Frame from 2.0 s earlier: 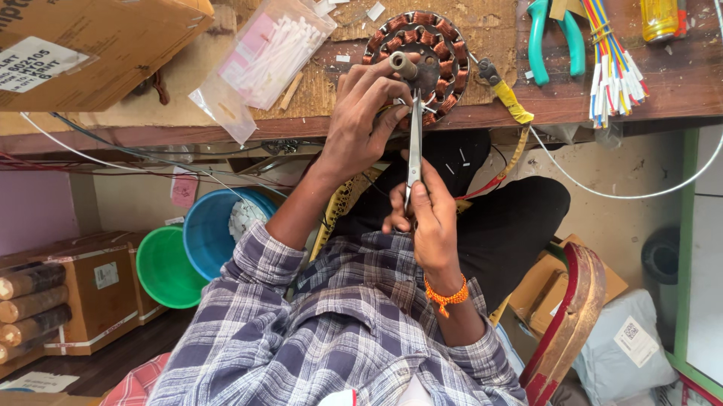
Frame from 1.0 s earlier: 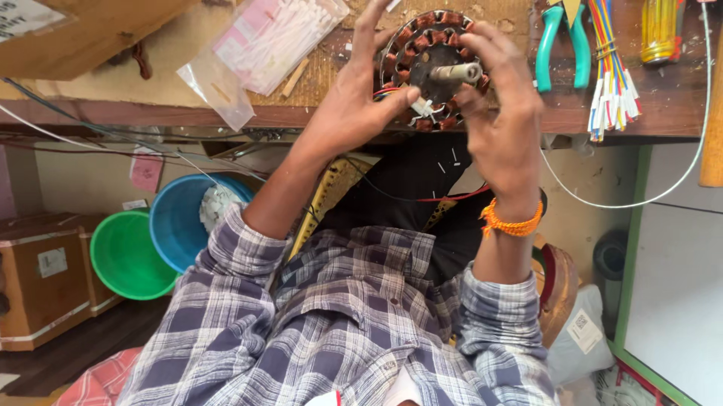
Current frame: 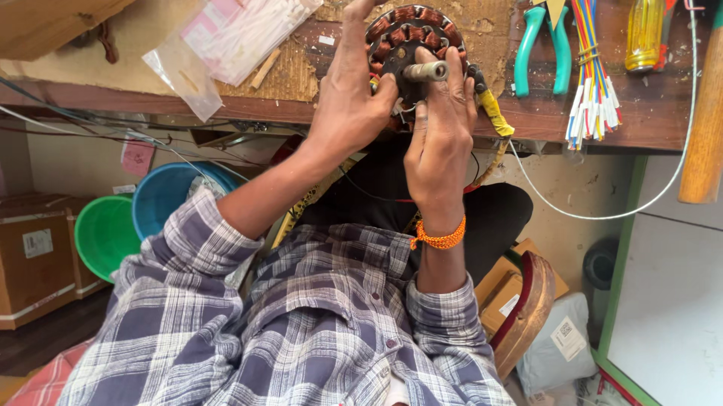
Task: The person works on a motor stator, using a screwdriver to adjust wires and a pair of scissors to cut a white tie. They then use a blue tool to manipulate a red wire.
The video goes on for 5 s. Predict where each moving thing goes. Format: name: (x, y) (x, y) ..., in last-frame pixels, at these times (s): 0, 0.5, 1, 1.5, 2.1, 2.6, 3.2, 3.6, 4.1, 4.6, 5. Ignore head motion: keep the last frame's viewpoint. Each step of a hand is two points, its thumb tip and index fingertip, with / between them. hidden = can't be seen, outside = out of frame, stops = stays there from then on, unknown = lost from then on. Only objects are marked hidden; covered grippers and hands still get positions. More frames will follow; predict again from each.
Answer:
motor stator with copper coils and lead wires: (416, 63) (415, 65) (417, 59) (675, 110) (415, 54) (400, 60) (411, 55) (411, 64) (406, 68) (398, 73) (396, 77)
left hand: (389, 76)/outside (395, 94)/(383, 3) (381, 78)/outside (389, 85)/(381, 57) (348, 215)/(365, 205) (358, 127)/(355, 110) (386, 6)/outside outside outside (462, 6)/(467, 15) (451, 30)/(470, 20)
right hand: (428, 102)/(421, 60) (424, 106)/(425, 62) (420, 56)/(434, 48) outside (427, 54)/(440, 41) (420, 73)/(434, 51) (413, 64)/(432, 41) (426, 58)/(441, 41) (421, 79)/(433, 47) (500, 19)/outside (500, 13)/(502, 23)

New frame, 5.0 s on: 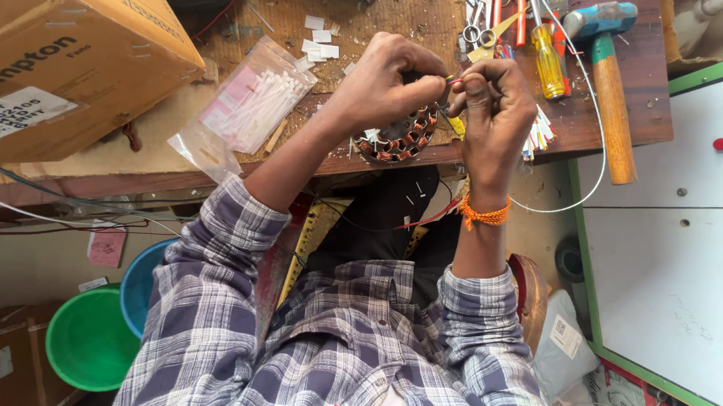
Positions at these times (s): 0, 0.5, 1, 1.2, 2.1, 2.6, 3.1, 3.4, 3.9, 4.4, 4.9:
left hand: (438, 85)/(445, 77) (441, 79)/(444, 79) (445, 99)/(438, 91) (448, 96)/(457, 85) (434, 104)/(413, 96) (427, 105)/(419, 99) (423, 112)/(418, 101) (419, 116)/(404, 106) (330, 65)/(333, 12) (245, 94)/(237, 40) (257, 149)/(261, 141)
right hand: (469, 70)/(468, 76) (469, 58)/(470, 61) (474, 64)/(464, 81) (472, 95)/(480, 62) (471, 98)/(460, 99) (454, 94)/(455, 105) (440, 99)/(449, 88) (491, 129)/(482, 158) (556, 243)/(542, 249) (523, 258)/(516, 261) (517, 257)/(516, 259)

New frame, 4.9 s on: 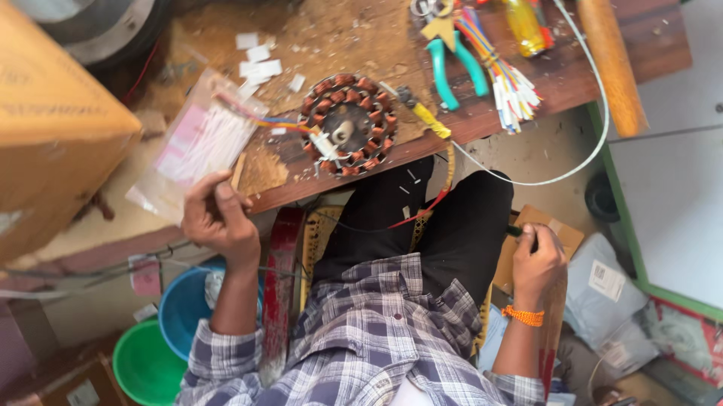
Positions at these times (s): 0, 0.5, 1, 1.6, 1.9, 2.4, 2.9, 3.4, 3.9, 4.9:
left hand: (224, 187)/(227, 177) (270, 172)/(270, 164) (277, 182)/(273, 172) (215, 166)/(213, 160) (210, 159)/(201, 154) (342, 238)/(341, 229) (373, 240)/(364, 215) (258, 258)/(258, 242) (247, 138)/(235, 123) (264, 191)/(253, 172)
right hand: (529, 226)/(529, 228) (530, 222)/(531, 223) (532, 214)/(530, 212) (530, 217)/(528, 219) (523, 220)/(523, 219) (527, 215)/(523, 215) (480, 225)/(478, 221) (471, 233)/(465, 222) (478, 224)/(476, 211) (472, 212)/(469, 205)

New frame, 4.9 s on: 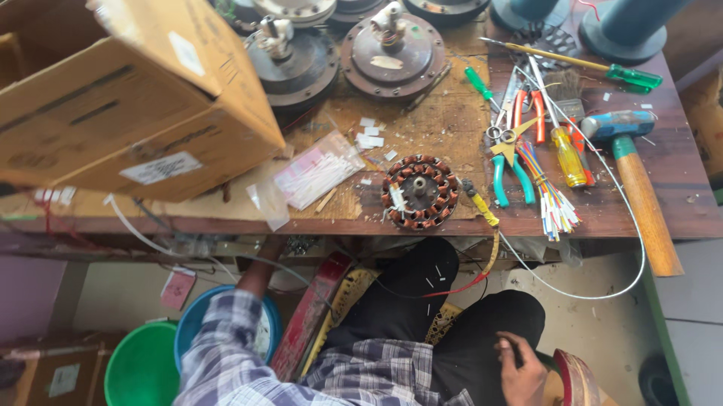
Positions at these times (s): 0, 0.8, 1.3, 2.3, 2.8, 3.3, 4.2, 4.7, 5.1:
blue earbud case: hidden (404, 333) (407, 326) (419, 329) (423, 330) (431, 349) (420, 347) (417, 358) (414, 348)
left hand: (314, 242)/(312, 223) (395, 352)/(410, 303) (408, 338)/(414, 307) (422, 344)/(428, 318) (426, 344)/(428, 317) (428, 370)/(431, 344) (417, 366)/(389, 298) (415, 358)/(422, 336) (414, 376)/(416, 323)
right hand: (503, 332)/(500, 324) (404, 343)/(416, 316) (414, 333)/(429, 314) outside unknown

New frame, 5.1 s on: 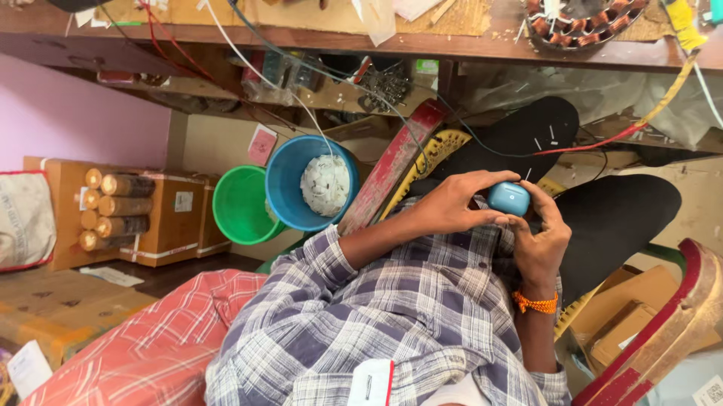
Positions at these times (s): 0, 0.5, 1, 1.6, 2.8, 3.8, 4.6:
blue earbud case: (508, 198) (486, 206) (489, 207) (500, 212) (497, 174) (507, 186) (510, 192)
left hand: (505, 222)/(517, 173) (484, 229)/(488, 190) (488, 219)/(496, 183) (498, 222)/(506, 192) (509, 191)/(528, 155) (520, 193)/(529, 164) (522, 193)/(530, 167)
right hand: (501, 211)/(527, 184) (484, 217)/(521, 173) (486, 225)/(501, 198) (501, 222)/(512, 206) (509, 172)/(494, 162) (521, 178)/(517, 165) (524, 183)/(520, 172)

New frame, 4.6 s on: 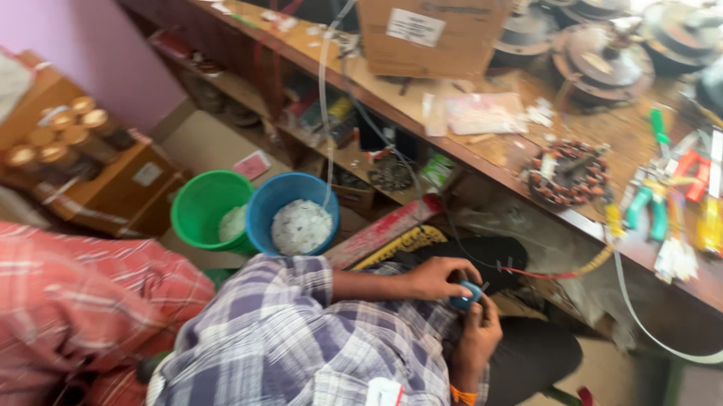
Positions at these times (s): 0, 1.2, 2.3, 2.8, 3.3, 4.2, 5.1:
blue earbud case: (465, 295) (470, 293) (443, 268) (369, 176) hidden hidden hidden
left hand: (476, 298)/(487, 280) (477, 305)/(490, 286) (446, 291)/(459, 255) (392, 180)/(389, 155) (441, 138)/(448, 104) (398, 193)/(395, 181) unknown
right hand: (479, 293)/(476, 284) (468, 290)/(481, 276) (467, 298)/(463, 284) (478, 290)/(472, 280) (479, 282)/(473, 274) (464, 291)/(458, 285) (454, 303)/(450, 293)

